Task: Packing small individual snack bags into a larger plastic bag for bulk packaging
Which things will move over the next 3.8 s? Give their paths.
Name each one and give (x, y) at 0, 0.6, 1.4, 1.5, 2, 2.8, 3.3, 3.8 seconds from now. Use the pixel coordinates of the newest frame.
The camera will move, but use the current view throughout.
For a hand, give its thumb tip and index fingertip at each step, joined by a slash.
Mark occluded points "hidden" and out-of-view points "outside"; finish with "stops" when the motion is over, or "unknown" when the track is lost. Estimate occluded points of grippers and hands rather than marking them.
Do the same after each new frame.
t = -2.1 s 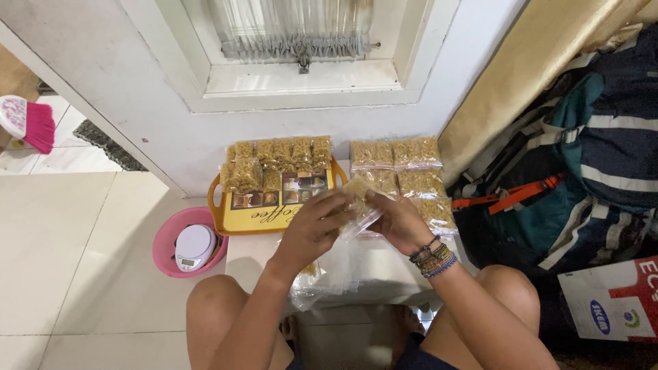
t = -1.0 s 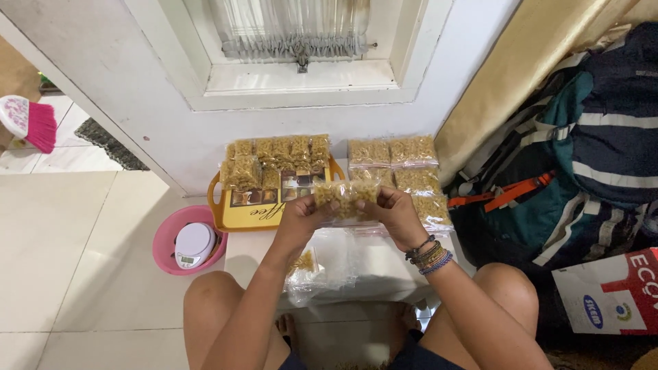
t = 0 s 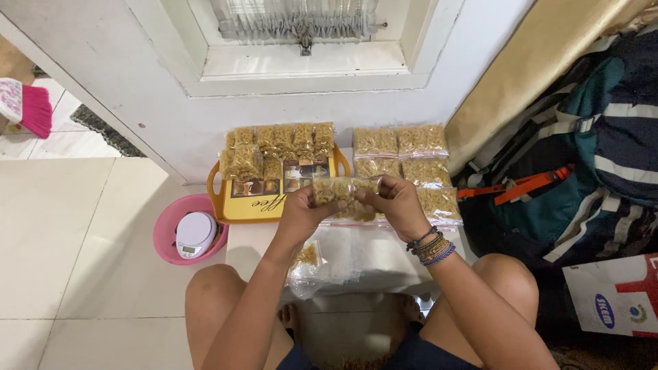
large zip bag filled with snack packets: (345, 194) (345, 191) (422, 155) (422, 156) (427, 169) (419, 170) stops
left hand: (350, 207)/(341, 193) (326, 195)/(326, 188) (297, 170)/(297, 161) (298, 170)/(298, 161) (305, 172)/(306, 163) stops
right hand: (361, 192)/(375, 196) (367, 191)/(371, 184) (436, 150)/(448, 150) (434, 153)/(446, 153) (443, 166)/(450, 166) (424, 161)/(422, 149) (405, 168)/(413, 152) (400, 161)/(411, 149)

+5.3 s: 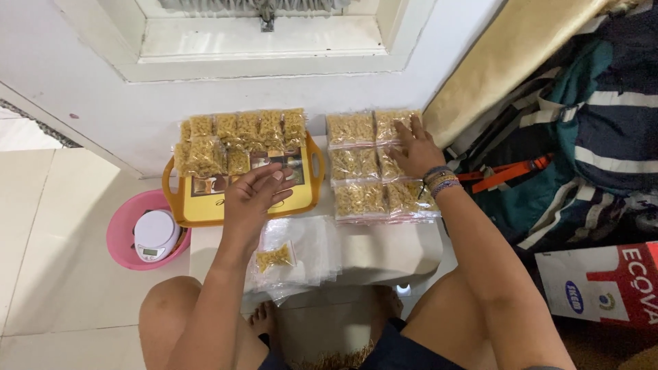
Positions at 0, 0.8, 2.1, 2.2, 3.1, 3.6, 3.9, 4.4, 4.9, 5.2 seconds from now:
large clear zip bag: hidden hidden hidden hidden (301, 247) (297, 250) (300, 244) (288, 181) (309, 203) (301, 196)
small partly filled snack packet: (273, 258) (273, 258) (273, 258) (273, 258) (276, 258) (259, 238) (267, 241) (273, 254) stops
left hand: (280, 177)/(280, 165) (275, 181)/(276, 168) (248, 199)/(243, 185) (256, 215)/(254, 200) (271, 265)/(269, 256) (250, 249)/(249, 242) (261, 250)/(259, 243) (287, 197)/(291, 198) (311, 229)/(302, 230) (308, 220)/(297, 201)
right hand: (390, 153)/(396, 124) (401, 195)/(433, 183) (340, 219)/(333, 206) (336, 222)/(329, 206) (317, 222)/(317, 213) (312, 246)/(308, 242) (333, 220)/(324, 216) (316, 198)/(322, 175) (318, 214)/(308, 170) (322, 200)/(320, 195)

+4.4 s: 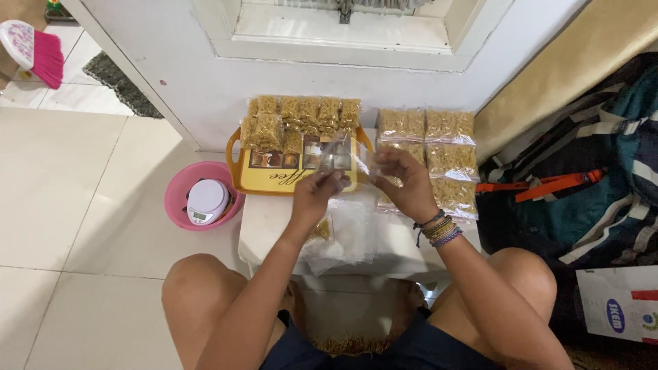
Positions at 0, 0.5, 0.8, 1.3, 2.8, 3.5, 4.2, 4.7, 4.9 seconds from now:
large clear zip bag: (347, 159) (363, 181) (357, 174) (319, 128) (314, 131) (328, 142) (333, 140) (341, 145) (344, 149)
small yellow snack packet: (293, 142) (293, 142) (293, 142) hidden hidden (398, 151) (397, 155) (381, 160) (373, 163)
left hand: (344, 173)/(346, 175) (361, 206)/(351, 208) (363, 195)/(351, 179) (307, 141)/(303, 132) (294, 132)/(288, 127) (316, 144)/(313, 136) (321, 147)/(317, 139) (331, 152)/(329, 145) (332, 155)/(330, 147)
right hand: (370, 178)/(379, 157) (372, 191)/(370, 149) (375, 180)/(374, 176) (386, 125)/(369, 137) (353, 158)/(360, 149) (391, 145)/(388, 138) (382, 156)/(388, 149) (384, 159)/(382, 149) (383, 167)/(378, 147)

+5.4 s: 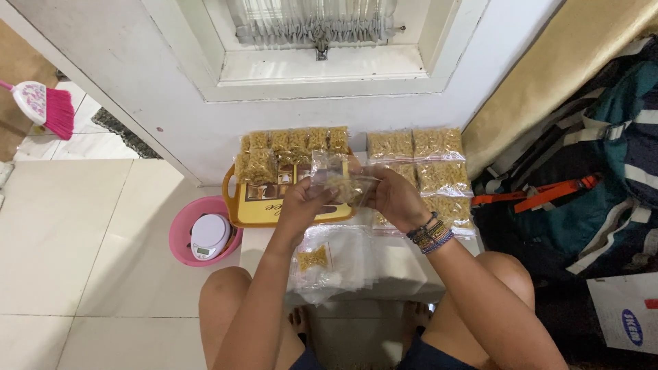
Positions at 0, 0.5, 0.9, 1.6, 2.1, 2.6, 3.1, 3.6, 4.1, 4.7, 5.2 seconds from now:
large clear zip bag: (337, 182) (340, 188) (344, 193) (342, 188) (341, 188) (338, 187) (306, 152) (215, 145) (217, 141) (268, 145) (317, 155)
small yellow snack packet: (349, 188) (347, 196) (346, 204) (340, 199) (340, 203) (341, 195) (304, 173) (227, 161) (229, 159) (269, 168) (310, 174)
small yellow snack packet: (260, 164) (260, 164) (260, 164) (260, 164) (260, 164) (260, 164) (260, 164) hidden hidden (329, 166) (381, 160)
left hand: (334, 194)/(331, 178) (336, 187)/(340, 180) (339, 186)/(348, 189) (326, 179)/(338, 182) (328, 179)/(337, 176) (346, 197)/(345, 190) (308, 179)/(303, 170) (230, 166)/(225, 161) (234, 160)/(230, 156) (276, 171)/(270, 166) (314, 184)/(308, 170)
right hand: (375, 171)/(352, 169) (353, 197)/(346, 181) (357, 193)/(349, 185) (357, 202)/(359, 191) (356, 201)/(354, 189) (360, 193)/(359, 177) (383, 152)/(382, 145) (276, 165)/(272, 158) (255, 169)/(267, 160) (329, 171)/(333, 158) (374, 158)/(383, 145)

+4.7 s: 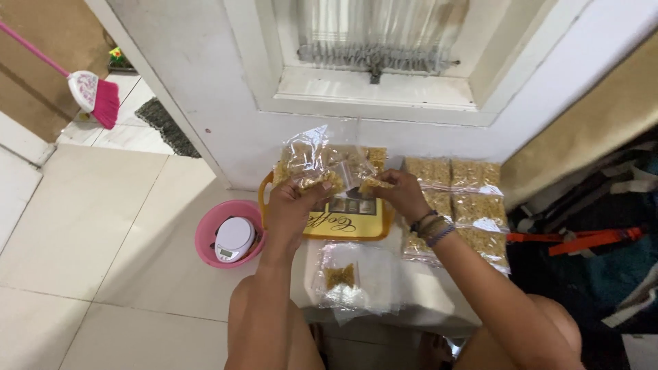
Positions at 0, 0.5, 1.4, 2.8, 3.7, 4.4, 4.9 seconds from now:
large clear zip bag: (324, 159) (374, 175) (389, 183) (387, 181) (396, 186) (401, 183) (395, 184)
small yellow snack packet: (322, 182) (365, 193) (380, 200) (381, 196) (391, 204) stops
small yellow snack packet: (374, 186) (441, 190) (454, 204) (418, 175) (414, 183) (413, 184) (404, 185)
left hand: (329, 186)/(322, 179) (368, 203)/(363, 188) (387, 203)/(384, 177) (388, 204)/(388, 190) (393, 188)/(394, 194) (375, 152)/(399, 179) (397, 198)/(395, 193)
right hand: (370, 191)/(375, 178) (424, 184)/(434, 172) (433, 178)/(442, 187) (430, 176)/(423, 163) (425, 182)/(423, 169) (449, 161)/(434, 173) (419, 193)/(415, 185)

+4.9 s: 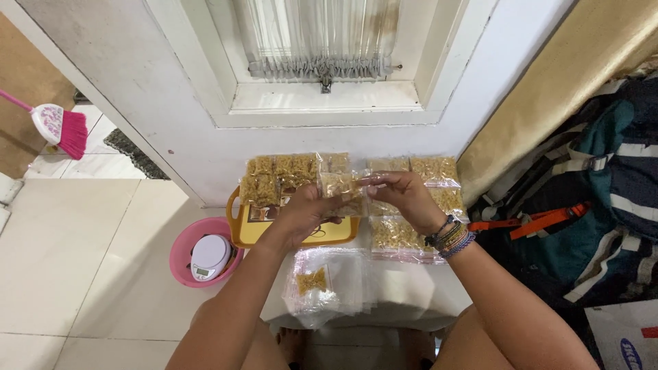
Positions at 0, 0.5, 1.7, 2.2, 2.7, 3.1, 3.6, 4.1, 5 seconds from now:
large clear zip bag: (343, 186) (342, 186) (338, 187) (341, 188) (325, 168) (264, 150) (247, 145) (251, 151) (290, 176)
small yellow snack packet: (343, 206) (343, 205) (339, 207) (339, 208) (324, 186) (270, 173) (253, 168) (254, 175) (294, 190)
small yellow snack packet: (341, 185) (339, 185) (336, 185) (337, 187) (315, 169) (252, 153) (234, 150) (237, 155) (285, 171)
small yellow snack packet: (265, 189) (265, 189) (265, 189) (265, 189) (265, 189) hidden hidden hidden (371, 184)
left hand: (347, 199)/(347, 194) (351, 199)/(351, 195) (337, 189)/(334, 190) (349, 200)/(342, 192) (331, 179)/(327, 177) (262, 152)/(259, 158) (247, 155)/(246, 150) (255, 156)/(253, 155) (298, 184)/(289, 190)
right hand: (365, 192)/(362, 185) (366, 194)/(357, 183) (360, 195)/(364, 185) (366, 195)/(368, 171) (373, 179)/(375, 154) (321, 181)/(316, 177) (279, 201)/(288, 203) (283, 208)/(296, 209) (374, 172)/(389, 175)

